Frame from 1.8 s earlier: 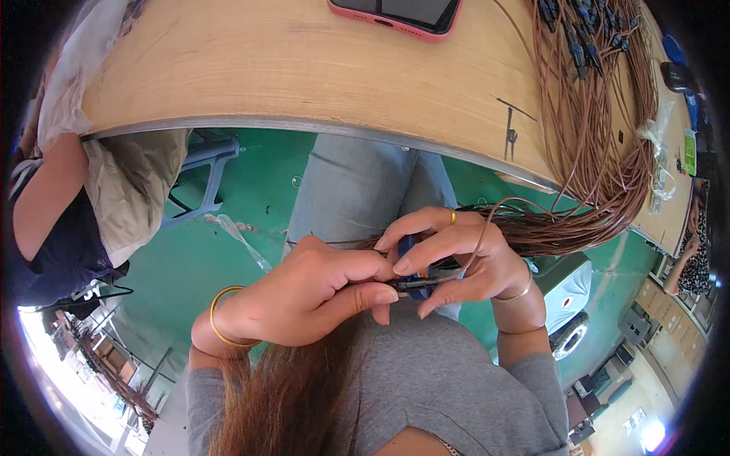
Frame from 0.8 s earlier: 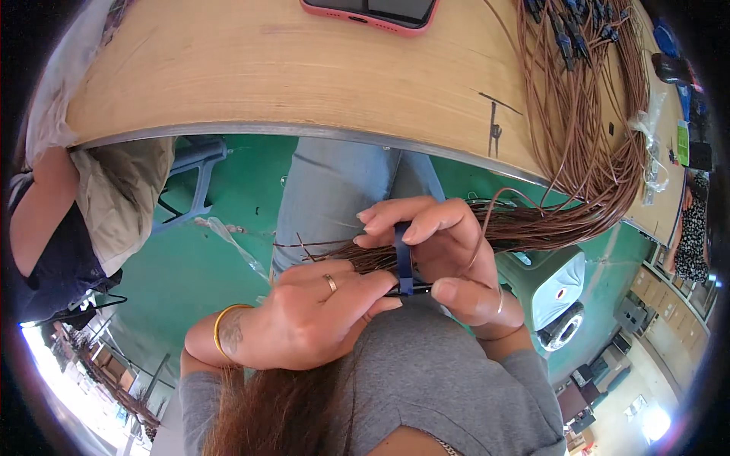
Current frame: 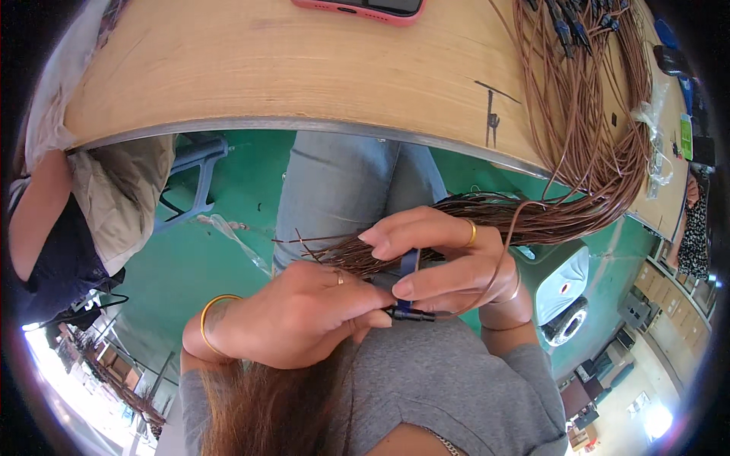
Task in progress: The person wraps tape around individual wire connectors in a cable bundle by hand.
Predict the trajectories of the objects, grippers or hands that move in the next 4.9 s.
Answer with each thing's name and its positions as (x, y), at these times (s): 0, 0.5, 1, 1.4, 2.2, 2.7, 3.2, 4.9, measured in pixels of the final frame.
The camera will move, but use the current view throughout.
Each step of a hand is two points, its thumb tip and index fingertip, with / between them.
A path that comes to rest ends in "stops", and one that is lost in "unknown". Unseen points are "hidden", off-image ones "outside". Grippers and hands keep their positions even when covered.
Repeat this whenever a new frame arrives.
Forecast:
dark blue tape roll: (409, 271) (411, 270) (411, 273) (410, 270) (400, 281) (410, 291) (391, 230) (475, 225)
brown wire with black connector: (408, 315) (410, 316) (412, 317) (404, 311) (382, 236) (383, 234) (393, 258) hidden
left hand: (376, 326)/(385, 316) (392, 329)/(387, 325) (394, 333)/(378, 330) (393, 322)/(396, 315) (367, 252)/(370, 247) (358, 255)/(370, 237) (382, 272)/(390, 251) (477, 6)/outside
right hand: (413, 310)/(410, 293) (414, 312)/(411, 290) (418, 317)/(414, 306) (413, 325)/(415, 315) (402, 328)/(392, 246) (429, 338)/(391, 244) (428, 276)/(430, 225) (436, 272)/(484, 175)

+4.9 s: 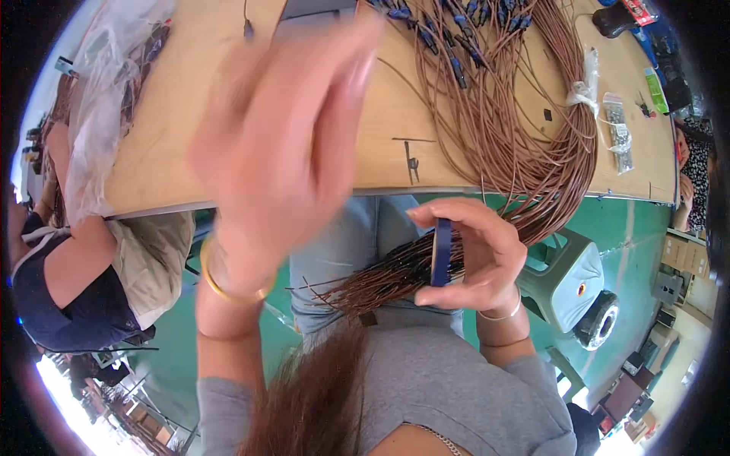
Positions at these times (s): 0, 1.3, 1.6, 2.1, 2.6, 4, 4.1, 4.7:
dark blue tape roll: (440, 252) (492, 273) (500, 279) (396, 277) (400, 270) (381, 267) (381, 270) (386, 278)
brown wire with black connector: hidden hidden hidden (373, 259) (380, 272) (371, 268) (373, 274) (377, 289)
left hand: (364, 76)/(373, 46) (378, 270)/(373, 261) (395, 250)/(395, 237) (388, 287)/(386, 255) (378, 285)/(376, 267) (359, 271)/(365, 291) (363, 278)/(367, 299) (365, 291)/(368, 315)
right hand: (417, 301)/(436, 207) (522, 326)/(499, 229) (525, 332)/(502, 247) (401, 312)/(399, 250) (402, 298)/(401, 241) (384, 304)/(379, 244) (386, 308)/(378, 242) (399, 317)/(380, 263)

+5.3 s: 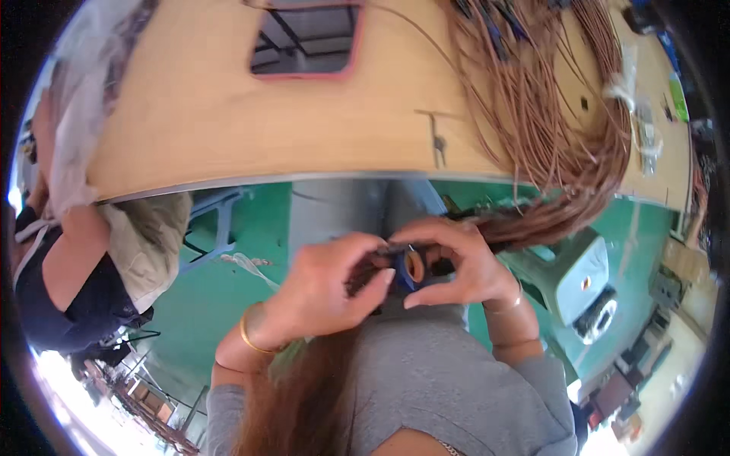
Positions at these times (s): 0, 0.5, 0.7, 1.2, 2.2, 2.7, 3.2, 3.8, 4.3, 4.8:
dark blue tape roll: (409, 268) (433, 263) (440, 277) (399, 238) (405, 279) (409, 276) (403, 282) (403, 283) (408, 275) (415, 272)
brown wire with black connector: (394, 249) (424, 235) (419, 249) (394, 246) (400, 277) (404, 281) (399, 285) (405, 289) (405, 298) (406, 301)
left hand: (397, 278)/(393, 257) (417, 249)/(409, 236) (423, 268)/(418, 249) (388, 257)/(389, 259) (385, 282)/(392, 278) (388, 287)/(390, 289) (387, 293)/(391, 276) (382, 290)/(390, 277) (380, 308)/(391, 291) (386, 312)/(392, 294)
right hand: (422, 311)/(412, 246) (441, 294)/(431, 235) (453, 303)/(438, 242) (404, 281)/(405, 209) (411, 317)/(400, 255) (414, 319)/(401, 270) (406, 322)/(409, 265) (408, 316)/(410, 261) (415, 296)/(406, 280) (414, 297)/(410, 284)

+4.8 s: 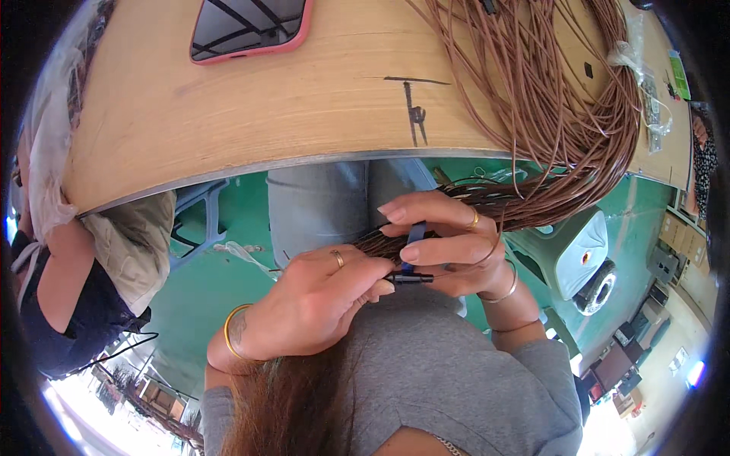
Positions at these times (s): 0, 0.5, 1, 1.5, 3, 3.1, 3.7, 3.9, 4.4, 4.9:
dark blue tape roll: (414, 244) (412, 249) (413, 253) (409, 251) (406, 272) (407, 275) (402, 287) (410, 292) (374, 214) (411, 266)
brown wire with black connector: (407, 278) (408, 282) (408, 282) (409, 280) (409, 278) (410, 278) (386, 226) (389, 226) (383, 240) (394, 262)
left hand: (385, 292)/(390, 272) (387, 298)/(391, 275) (389, 295)/(391, 273) (389, 289)/(392, 274) (395, 287)/(393, 270) (394, 286)/(392, 269) (354, 247)/(365, 221) (354, 254)/(368, 219) (361, 267)/(370, 237) (377, 274)/(384, 248)
right hand: (415, 271)/(410, 259) (417, 273)/(408, 262) (428, 281)/(409, 271) (419, 282)/(409, 260) (415, 310)/(404, 254) (415, 311)/(404, 249) (412, 329)/(393, 244) (420, 337)/(398, 246) (482, 325)/(402, 234) (401, 299)/(387, 242)

